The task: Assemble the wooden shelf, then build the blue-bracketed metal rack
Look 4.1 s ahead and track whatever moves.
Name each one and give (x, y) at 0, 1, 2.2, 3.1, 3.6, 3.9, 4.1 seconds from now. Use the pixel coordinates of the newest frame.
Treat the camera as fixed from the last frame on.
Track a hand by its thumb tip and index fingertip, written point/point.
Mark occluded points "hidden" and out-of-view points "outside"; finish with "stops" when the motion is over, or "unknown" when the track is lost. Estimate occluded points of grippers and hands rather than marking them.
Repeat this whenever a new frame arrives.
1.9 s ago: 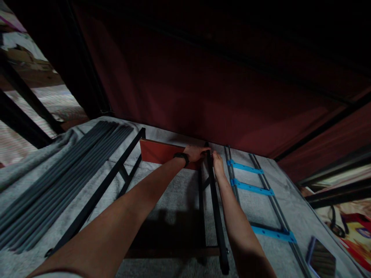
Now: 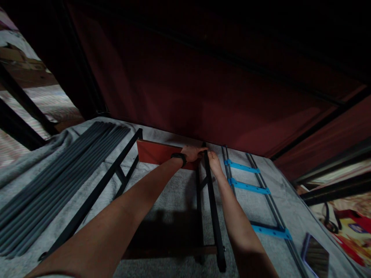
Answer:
wooden shelf with black metal frame: (164, 190) (163, 190) (164, 190) (167, 192) (168, 195) (165, 199) (165, 199)
left hand: (203, 156)/(207, 149) (203, 157)/(208, 149) (203, 157)/(208, 149) (202, 157)/(207, 149) (184, 159)/(194, 152) (125, 147)/(133, 139) (58, 197)/(76, 187)

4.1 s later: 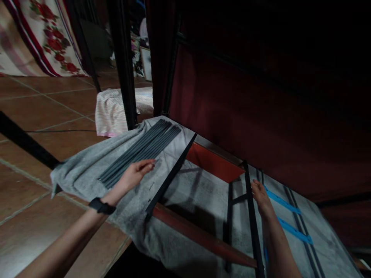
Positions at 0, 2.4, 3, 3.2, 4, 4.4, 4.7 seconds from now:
wooden shelf with black metal frame: (208, 197) (200, 193) stops
small metal screw: (152, 186) hidden hidden (183, 153) stops
left hand: (156, 166)/(156, 163) (183, 156)/(183, 158) stops
right hand: (252, 184)/(253, 182) (194, 148)/(189, 144) stops

